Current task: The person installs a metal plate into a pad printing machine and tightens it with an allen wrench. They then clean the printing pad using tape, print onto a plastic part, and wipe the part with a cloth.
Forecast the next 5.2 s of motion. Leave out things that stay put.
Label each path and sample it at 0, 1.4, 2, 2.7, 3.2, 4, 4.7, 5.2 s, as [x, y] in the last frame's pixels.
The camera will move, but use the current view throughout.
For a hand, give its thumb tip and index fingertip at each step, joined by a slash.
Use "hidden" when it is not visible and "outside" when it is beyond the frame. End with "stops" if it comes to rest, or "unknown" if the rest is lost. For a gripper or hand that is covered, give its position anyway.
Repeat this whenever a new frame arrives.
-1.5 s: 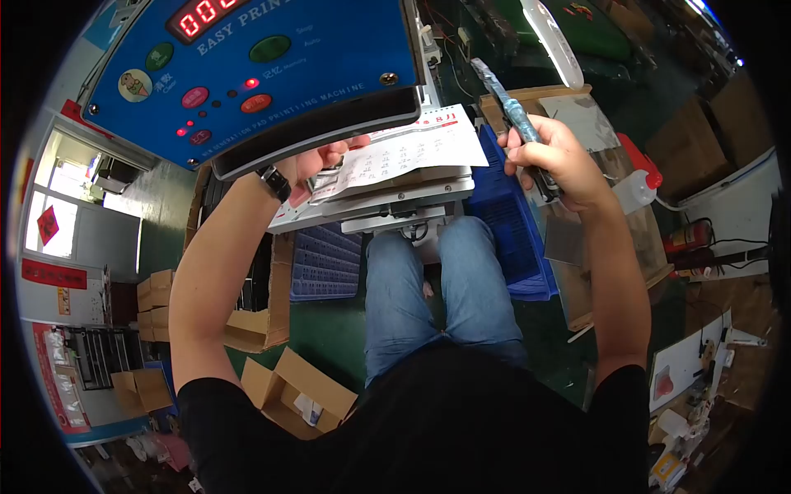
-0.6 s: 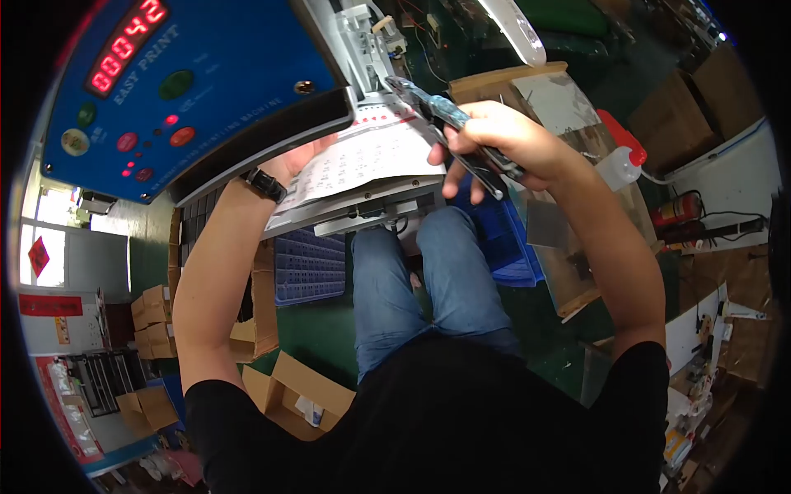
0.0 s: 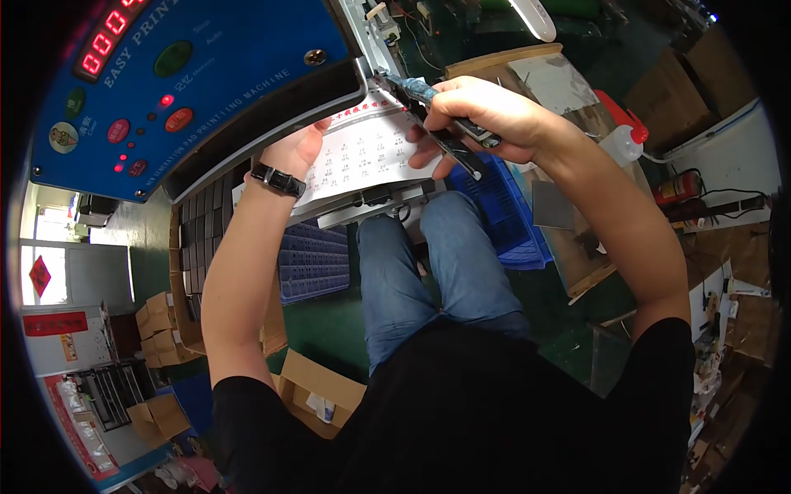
long-handled pliers: [433, 109] [374, 118] [375, 133] [378, 122] [380, 135] [358, 151] [365, 147] [359, 166]
white calendar page: [361, 153] [364, 147] [365, 143] [358, 157] [358, 157] [355, 154] [360, 135] [361, 138]
shiny etched metal plate: hidden hidden hidden hidden hidden [293, 153] [293, 136] [290, 146]
left hand: [307, 84]/[310, 80] [314, 96]/[313, 95] [316, 95]/[318, 94] [260, 166]/[267, 158] [291, 227]/[280, 207] [271, 198]/[302, 163] [284, 174]/[314, 149] [290, 166]/[309, 154]
right hand: [429, 120]/[418, 129] [358, 84]/[362, 101] [369, 96]/[371, 122] [374, 93]/[362, 114] [385, 98]/[366, 115] [375, 122]/[363, 141] [386, 127]/[371, 139] [386, 148]/[368, 157]

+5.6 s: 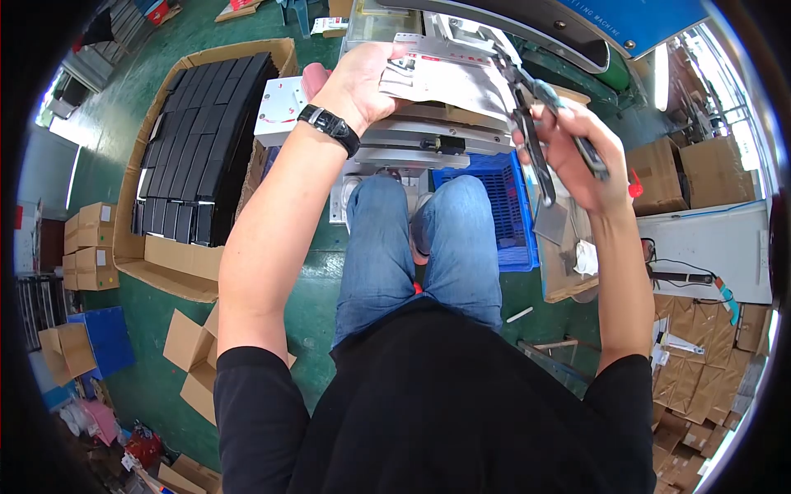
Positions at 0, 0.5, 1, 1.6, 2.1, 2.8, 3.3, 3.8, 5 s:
long-handled pliers: [534, 104] [526, 173] [506, 213] [576, 235] [621, 248] [641, 356] [608, 388] [606, 399] [606, 399]
white calendar page: [445, 74] [417, 82] [415, 121] [426, 117] [469, 164] [492, 183] [507, 210] [461, 228] [595, 237]
shiny etched metal plate: [470, 37] [442, 67] [413, 104] [414, 109] [463, 157] [484, 171] [503, 203] [452, 225] [593, 232]
left hand: [399, 47]/[410, 53] [347, 66]/[397, 48] [345, 99]/[400, 68] [361, 97]/[412, 66] [435, 134]/[482, 121] [484, 185]/[498, 185] [507, 187]/[540, 193] [444, 197]/[486, 195] [586, 194]/[604, 206]
right hand: [563, 120]/[544, 118] [551, 213]/[524, 197] [523, 278]/[489, 247] [592, 298]/[575, 277] [609, 287]/[609, 274] [632, 359]/[631, 364] [607, 391]/[608, 393] [631, 317]/[635, 311] [629, 273]/[625, 265]

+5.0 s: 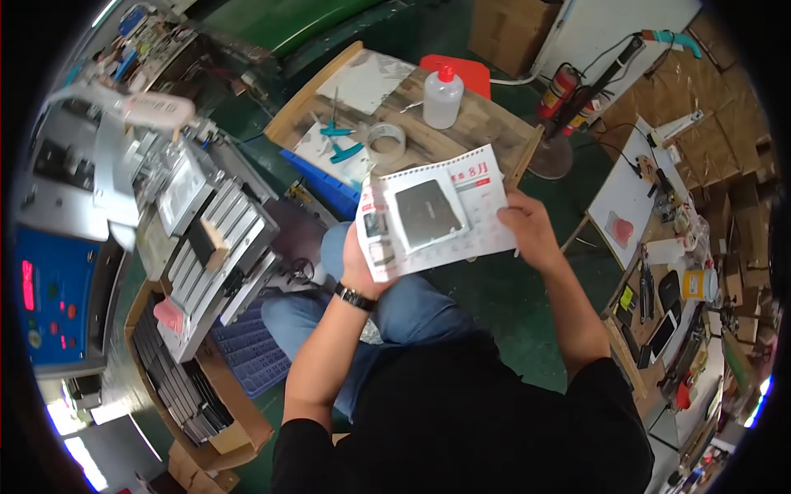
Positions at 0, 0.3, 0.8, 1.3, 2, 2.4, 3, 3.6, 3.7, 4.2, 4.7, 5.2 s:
white calendar page: [438, 212] [483, 157] [489, 118] [487, 142] stops
shiny etched metal plate: [428, 212] [477, 160] [488, 119] [487, 142] stops
plain grey metal plate: [396, 199] [396, 199] [396, 199] [396, 199] [395, 203] [361, 241] [224, 316] [196, 256] [195, 255] [189, 250] [185, 245] [186, 238]
left hand: [366, 210]/[394, 195] [429, 132]/[461, 131] [469, 128]/[472, 120] [445, 161]/[442, 150] [384, 235]/[365, 191] [340, 296]/[299, 248] [219, 377]/[172, 358] [188, 308]/[156, 282] [177, 302]/[153, 284] [170, 288]/[164, 278] [168, 291]/[165, 283] [166, 282]/[167, 276]
right hand: [500, 215]/[486, 212] [535, 158]/[524, 157] [526, 103]/[531, 112] [518, 104]/[518, 98] [424, 209]/[407, 182] [386, 268]/[367, 240] [242, 346]/[203, 338] [191, 301]/[174, 257] [189, 288]/[173, 243] [186, 273]/[164, 243] [184, 251]/[184, 245] [191, 240]/[187, 237]

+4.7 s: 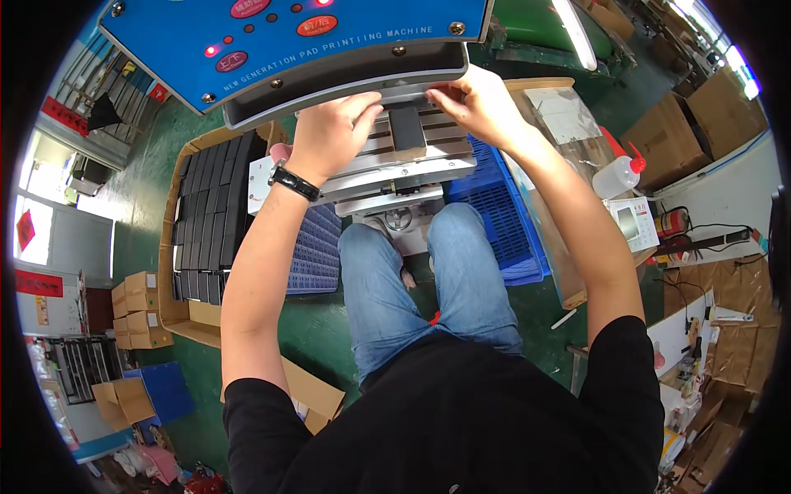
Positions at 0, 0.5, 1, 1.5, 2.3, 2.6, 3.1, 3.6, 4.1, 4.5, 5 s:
plain grey metal plate: [405, 94] [405, 90] hidden hidden hidden hidden hidden hidden hidden [404, 73] [404, 73]
left hand: [371, 111]/[375, 102] [370, 103]/[372, 99] [367, 102]/[368, 98] [382, 88]/[376, 86] [371, 87]/[368, 82] [372, 89]/[368, 84] [371, 90]/[366, 85] [371, 93]/[363, 87] [369, 86]/[360, 83] [365, 93]/[362, 87] [416, 82]/[422, 59]
right hand: [436, 98]/[440, 93] [441, 96]/[442, 90] [441, 96]/[440, 91] [450, 89]/[453, 84] [443, 81]/[446, 79] [443, 85]/[445, 81] [443, 86]/[441, 79] [443, 86]/[441, 79] [444, 81]/[443, 74] [467, 82]/[465, 88] [652, 232]/[609, 212]

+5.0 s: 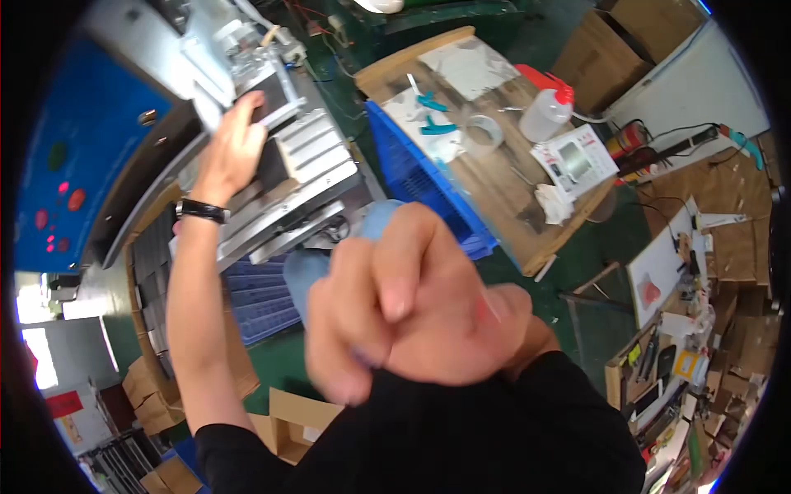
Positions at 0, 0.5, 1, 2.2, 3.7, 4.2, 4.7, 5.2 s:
small silver allen wrench: hidden hidden hidden [357, 175] [246, 180] [232, 205] [237, 190] [265, 170]
left hand: [255, 125]/[258, 94] [240, 262]/[221, 207] unknown
right hand: [512, 301]/[398, 299] [585, 419]/[475, 475] [424, 362]/[394, 342] [362, 180]/[354, 170] [253, 174]/[250, 172] [237, 198]/[234, 200] [238, 187]/[232, 186] [270, 161]/[272, 159]

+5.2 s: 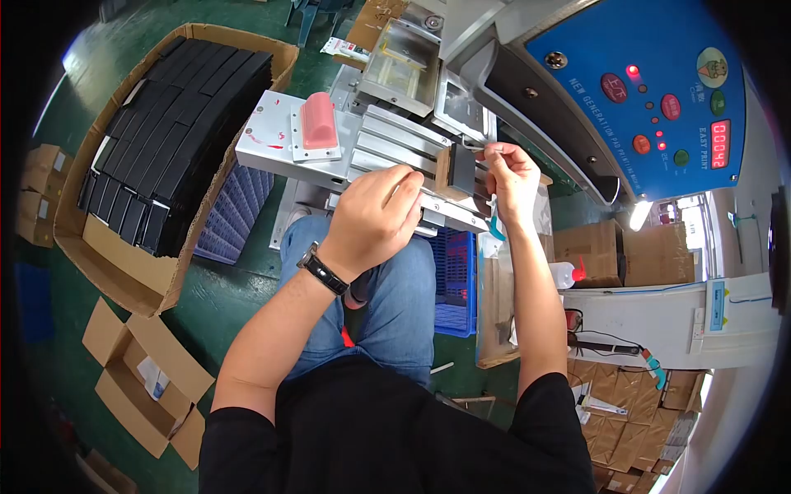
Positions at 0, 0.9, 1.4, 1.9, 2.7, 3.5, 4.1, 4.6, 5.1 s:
small silver allen wrench: [473, 147] [450, 141] [445, 140] [439, 138] [436, 130] [487, 143] [513, 149] [524, 132] [556, 184]
left hand: [411, 195]/[420, 179] [396, 200]/[398, 192] [396, 202]/[398, 193] [392, 203]/[395, 193] [393, 211]/[395, 199] [413, 197]/[428, 181] [446, 195]/[460, 176] [525, 178]/[564, 126] unknown
right hand: [492, 151]/[488, 149] [463, 144]/[456, 143] [457, 142]/[451, 141] [446, 139]/[443, 136] [449, 137]/[447, 131] [509, 163]/[503, 147] [515, 175]/[515, 161] [510, 158]/[513, 153] [554, 200]/[557, 199]

